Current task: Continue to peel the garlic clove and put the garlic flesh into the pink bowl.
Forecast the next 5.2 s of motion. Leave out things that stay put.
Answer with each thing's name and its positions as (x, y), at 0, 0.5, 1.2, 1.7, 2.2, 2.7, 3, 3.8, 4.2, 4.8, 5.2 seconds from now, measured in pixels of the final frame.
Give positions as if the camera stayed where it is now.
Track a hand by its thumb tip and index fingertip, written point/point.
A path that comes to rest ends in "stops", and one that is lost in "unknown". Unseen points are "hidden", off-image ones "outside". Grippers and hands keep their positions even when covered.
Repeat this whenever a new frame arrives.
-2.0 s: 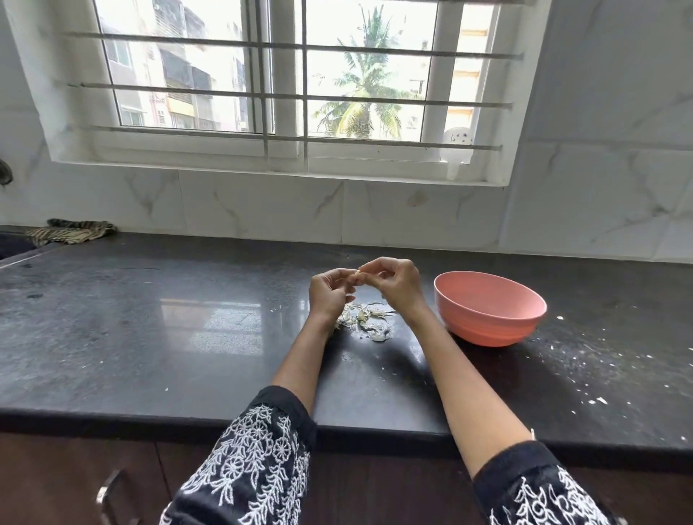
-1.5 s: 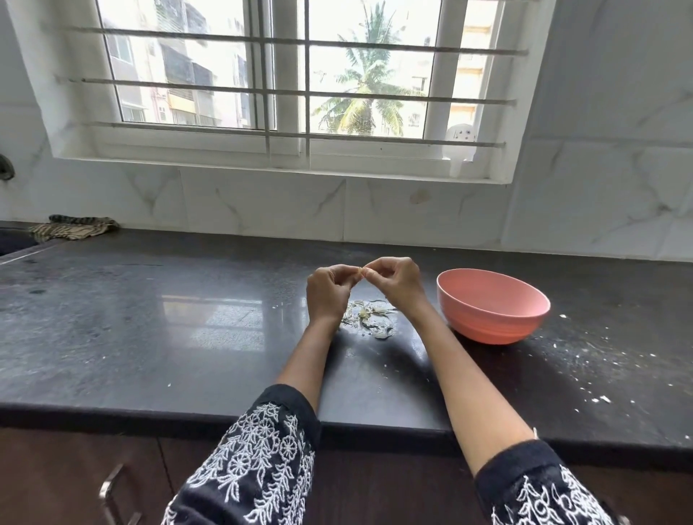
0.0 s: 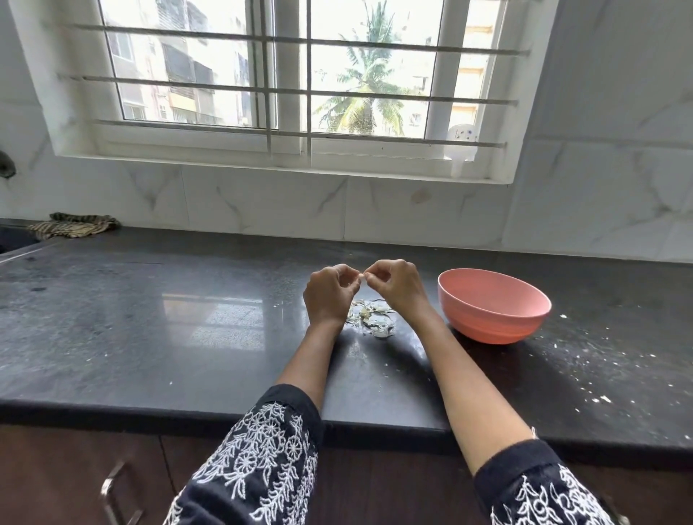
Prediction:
right hand: (366, 276)/(364, 278) (367, 273)/(364, 276) (362, 268)/(364, 271) (374, 268)/(371, 273) (395, 275)/(375, 261) (365, 266)/(361, 260) (369, 268)/(368, 269) (365, 264)/(366, 267) (370, 270)/(372, 274) (381, 255)/(372, 261) (373, 267)/(376, 269)

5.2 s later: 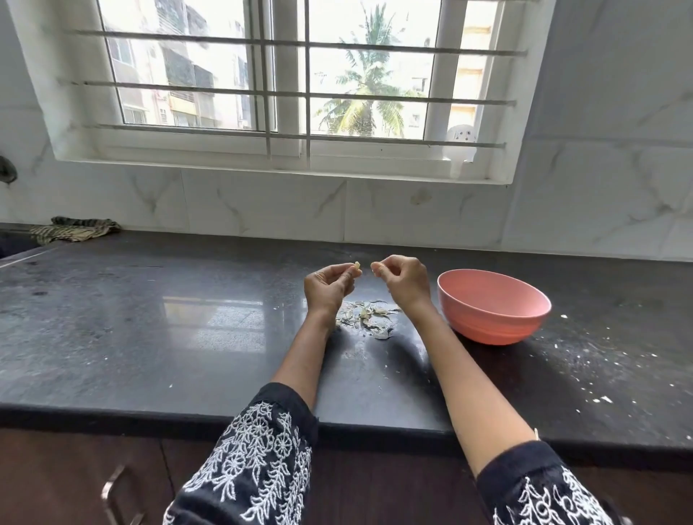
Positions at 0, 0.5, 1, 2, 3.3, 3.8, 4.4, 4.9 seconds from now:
garlic clove: (356, 266) (360, 268) (367, 278) (366, 272) hidden hidden hidden hidden
left hand: (359, 271)/(357, 269) (360, 272)/(357, 272) (365, 280)/(366, 282) (356, 270)/(363, 274) (404, 259)/(409, 274) (439, 303)/(443, 283) (449, 291)/(441, 291) (356, 288)/(358, 277)
right hand: (373, 269)/(376, 270) (370, 263)/(366, 265) (371, 278)/(368, 281) (373, 263)/(371, 268) (447, 245)/(430, 235) (514, 285)/(483, 274) (508, 287)/(478, 285) (426, 257)/(421, 263)

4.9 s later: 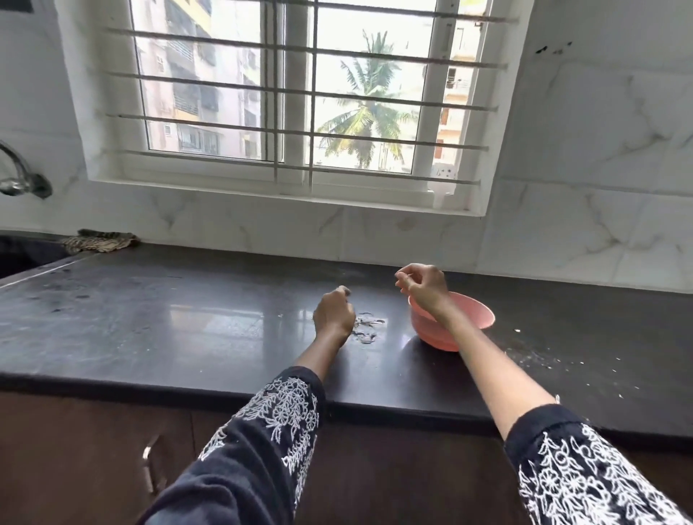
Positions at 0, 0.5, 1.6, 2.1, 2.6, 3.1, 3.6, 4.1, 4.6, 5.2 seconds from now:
garlic clove: hidden hidden (355, 286) (345, 296) (346, 294) (348, 293) (349, 298) (352, 300) (349, 299) (347, 295)
left hand: (344, 300)/(346, 291) (322, 312)/(316, 310) (351, 295)/(355, 287) (346, 294)/(347, 299) (346, 296)/(346, 294) (347, 298)/(346, 291) (347, 302)/(346, 296) (352, 304)/(353, 298) (348, 302)/(350, 300) (348, 300)/(348, 296)
right hand: (400, 277)/(396, 281) (342, 303)/(338, 301) (357, 293)/(358, 288) (349, 302)/(347, 297) (348, 299)/(349, 302) (350, 299)/(354, 304) (353, 301)/(351, 304) (362, 295)/(359, 298) (365, 300)/(361, 303) (350, 293)/(346, 295)

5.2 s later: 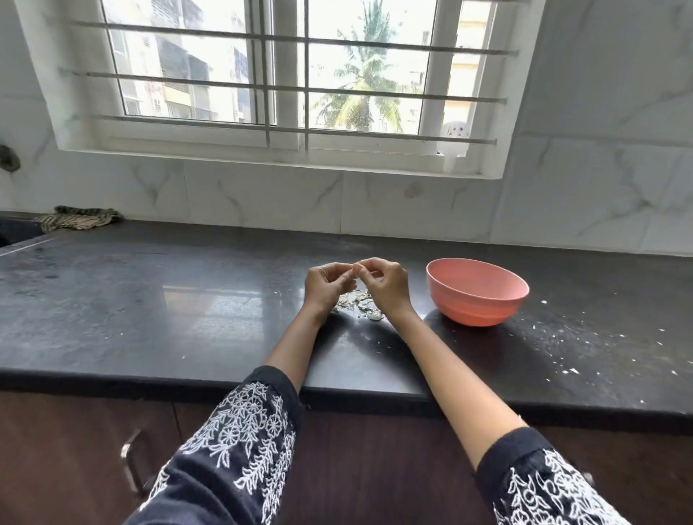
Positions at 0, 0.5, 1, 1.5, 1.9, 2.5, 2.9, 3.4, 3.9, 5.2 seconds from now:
left hand: (356, 274)/(356, 270) (360, 278)/(358, 275) (353, 275)/(354, 273) (356, 276)/(355, 273) (357, 275)/(355, 276) (345, 262)/(347, 263) (348, 265)/(351, 265) (358, 271)/(356, 270) (361, 277)/(359, 275) (348, 271)/(349, 264)

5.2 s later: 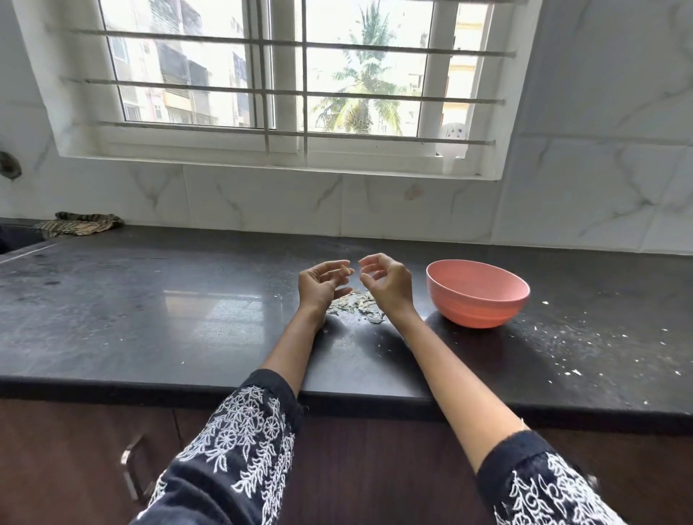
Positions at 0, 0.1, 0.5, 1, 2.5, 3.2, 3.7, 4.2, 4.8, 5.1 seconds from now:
right hand: (361, 273)/(359, 267) (354, 269)/(351, 266) (349, 273)/(352, 275) (349, 273)/(354, 278) (354, 274)/(358, 277) (358, 274)/(360, 276) (359, 275)/(361, 276) (374, 284)/(358, 277) (366, 277)/(358, 270) (349, 274)/(350, 277)

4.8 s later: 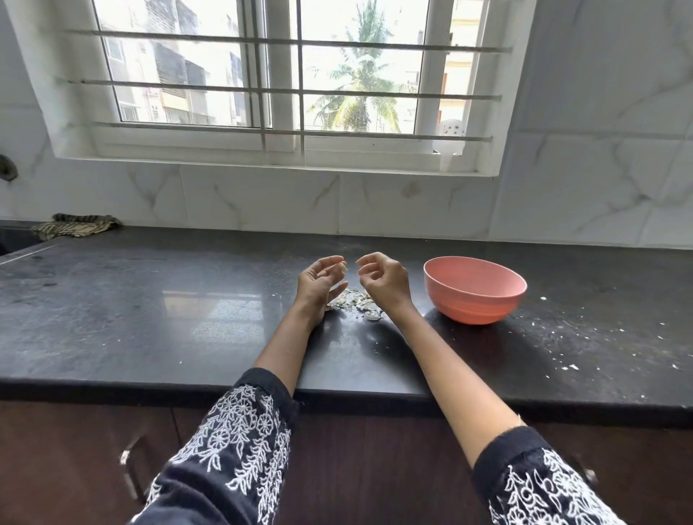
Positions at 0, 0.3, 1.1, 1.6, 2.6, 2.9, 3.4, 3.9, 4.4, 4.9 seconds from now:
left hand: (344, 266)/(343, 261) (348, 267)/(347, 262) (350, 273)/(350, 269) (348, 274)/(348, 268) (343, 266)/(344, 264) (352, 273)/(349, 267) (351, 275)/(349, 270) (351, 275)/(350, 271) (348, 272)/(349, 268) (350, 279)/(349, 277)
right hand: (364, 275)/(356, 268) (346, 272)/(348, 275) (358, 274)/(354, 276) (368, 268)/(357, 264) (352, 265)/(357, 272) (347, 271)/(351, 274) (353, 274)/(354, 278) (354, 276)/(353, 278) (365, 271)/(358, 259) (354, 275)/(354, 280)

